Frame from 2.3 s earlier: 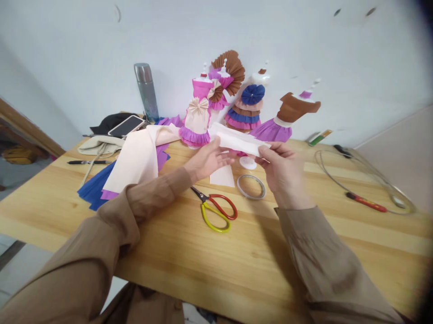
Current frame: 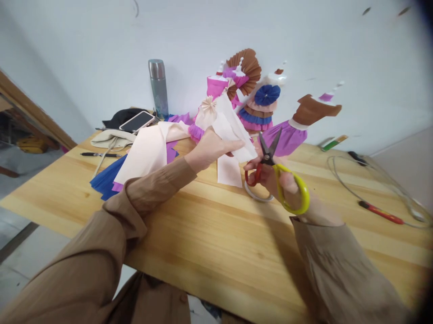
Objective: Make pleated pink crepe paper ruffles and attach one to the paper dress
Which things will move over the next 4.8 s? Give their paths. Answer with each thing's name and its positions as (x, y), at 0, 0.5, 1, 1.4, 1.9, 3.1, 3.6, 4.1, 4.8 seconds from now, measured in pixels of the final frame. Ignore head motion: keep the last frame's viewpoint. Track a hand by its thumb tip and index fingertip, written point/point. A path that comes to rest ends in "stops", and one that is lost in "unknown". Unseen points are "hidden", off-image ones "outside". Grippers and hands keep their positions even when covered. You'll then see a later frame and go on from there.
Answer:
scissors with red and yellow handles: (272, 171) (262, 179) (258, 179) (258, 179) (259, 179) (259, 180) (258, 179) (259, 180) (262, 179)
left hand: (250, 144)/(239, 139) (242, 145)/(241, 137) (238, 145)/(237, 134) (243, 149)/(240, 141) stops
right hand: (283, 172)/(254, 164) (265, 180)/(243, 170) (259, 180)/(242, 171) (260, 178)/(242, 173) (260, 178)/(242, 173) (258, 177)/(244, 179) (257, 175)/(246, 179) stops

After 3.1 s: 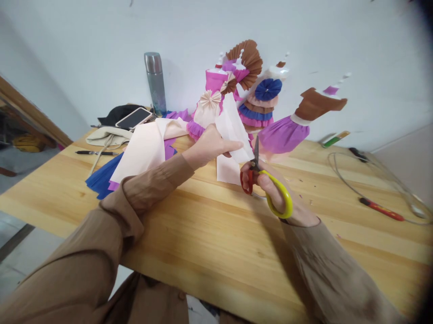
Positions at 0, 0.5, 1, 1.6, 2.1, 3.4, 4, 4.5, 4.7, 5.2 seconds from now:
pale pink crepe paper strip: (234, 129) (234, 128) (234, 129) (233, 131) (237, 139) (238, 142) (239, 142) (240, 145) (241, 147) (242, 149)
left hand: (244, 145)/(239, 139) (243, 145)/(239, 137) (242, 146)/(238, 134) (244, 146)/(239, 140) (246, 155)/(246, 146) (247, 158)/(246, 149) (249, 158)/(244, 151) (248, 163)/(245, 156) (249, 165)/(245, 158) (250, 166)/(247, 156)

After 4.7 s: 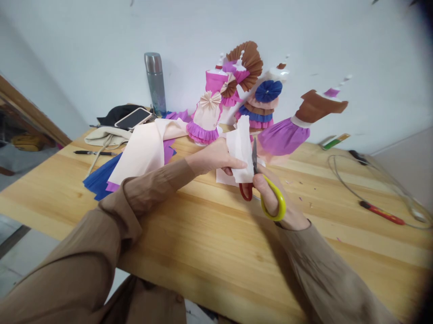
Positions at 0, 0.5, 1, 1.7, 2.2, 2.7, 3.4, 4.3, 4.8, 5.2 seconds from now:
pale pink crepe paper strip: (241, 149) (241, 151) (242, 151) (224, 116) (243, 152) (243, 153) (233, 145) (244, 151) stops
scissors with red and yellow handles: (259, 180) (259, 180) (259, 179) (253, 173) (254, 179) (248, 190) (249, 174) (250, 179) (249, 176) (250, 175)
left hand: (249, 167)/(245, 160) (250, 168)/(246, 158) (250, 168)/(249, 157) (233, 136)/(229, 128) (247, 173)/(251, 159) (256, 169)/(254, 161) (254, 157)/(249, 163) (255, 166)/(258, 168) (253, 165)/(257, 164) (255, 167)/(260, 164)
right hand: (255, 176)/(248, 186) (253, 174)/(247, 184) (255, 173)/(246, 184) (243, 172)/(254, 167) (249, 174)/(254, 167) (245, 174)/(259, 154) (248, 180)/(234, 158) (269, 158)/(277, 158) (288, 153)/(282, 163) (287, 150)/(281, 158)

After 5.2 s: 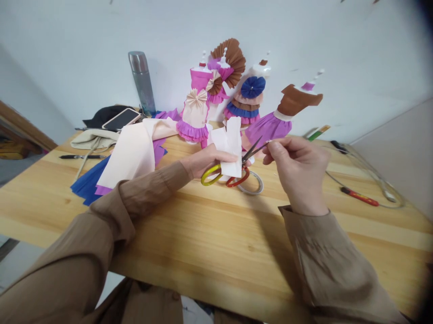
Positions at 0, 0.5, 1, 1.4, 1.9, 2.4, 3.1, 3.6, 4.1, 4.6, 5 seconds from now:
pale pink crepe paper strip: (230, 148) (231, 150) (230, 147) (230, 144) (229, 142) (231, 141) (225, 136) (218, 128) (229, 131) (233, 142) (229, 131)
scissors with red and yellow handles: (237, 169) (236, 169) (235, 169) (235, 167) (232, 164) (237, 161) (244, 162) (267, 150) (263, 157) (249, 168) (262, 158)
left hand: (240, 161)/(246, 158) (241, 164)/(247, 161) (240, 160)/(243, 157) (242, 156)/(243, 152) (245, 153)/(245, 146) (248, 155)/(242, 144) (242, 145)/(243, 140) (234, 140)/(228, 133) (245, 152)/(240, 147) (234, 153)/(248, 140) (240, 142)/(230, 141)
right hand: (269, 144)/(265, 151) (266, 144)/(267, 149) (314, 139)/(320, 156) (326, 171)/(336, 173) (287, 155)/(285, 156) (224, 179)/(226, 170) (238, 161)/(248, 155) (241, 155)/(253, 144) (239, 157)/(254, 145) (232, 163)/(235, 163) (251, 148)/(250, 155)

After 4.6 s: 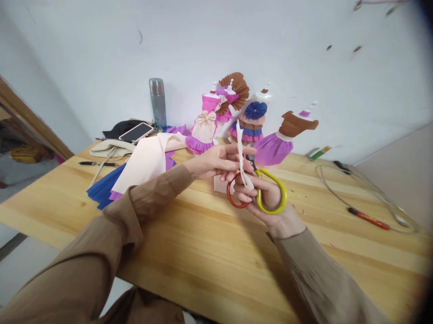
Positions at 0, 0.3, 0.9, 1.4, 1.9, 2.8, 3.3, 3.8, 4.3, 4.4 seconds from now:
pale pink crepe paper strip: (242, 157) (238, 148) (243, 149) (239, 149) (232, 147) (236, 149) (234, 150) (232, 143) (226, 135) (227, 135)
scissors with red and yellow handles: (256, 181) (268, 173) (266, 174) (270, 173) (273, 174) (269, 175) (267, 176) (271, 180) (260, 183) (259, 182)
left hand: (243, 167)/(255, 156) (248, 157)/(238, 157) (249, 160)/(241, 161) (251, 158)/(245, 157) (250, 162)/(241, 155) (239, 146)/(237, 156) (236, 147)/(231, 153) (238, 141)/(227, 148) (234, 134)/(228, 139) (235, 135)/(230, 138)
right hand: (241, 176)/(243, 176) (258, 163)/(257, 170) (243, 173)/(258, 163) (247, 171)/(264, 162) (256, 168)/(260, 163) (246, 174)/(258, 164) (244, 173)/(257, 165) (251, 173)/(253, 165) (240, 180)/(243, 170) (240, 180)/(245, 172)

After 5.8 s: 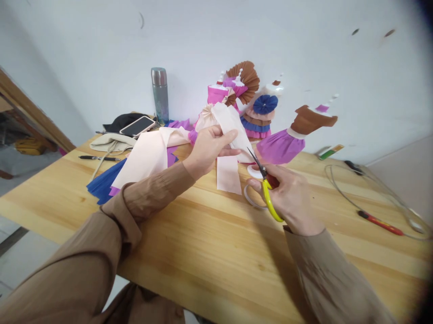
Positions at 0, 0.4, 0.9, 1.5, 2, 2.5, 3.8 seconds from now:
pale pink crepe paper strip: (233, 132) (233, 132) (232, 132) (238, 136) (231, 132) (239, 137) (241, 142)
left hand: (244, 130)/(237, 135) (244, 130)/(234, 138) (240, 131)/(229, 138) (245, 139)/(241, 144) (238, 131)/(235, 136) (247, 140)/(245, 143) (245, 143)/(243, 148)
right hand: (245, 178)/(253, 177) (245, 177)/(255, 182) (246, 177)/(253, 179) (242, 180)/(253, 172) (245, 178)/(254, 170) (242, 179)/(252, 168) (244, 175)/(262, 183)

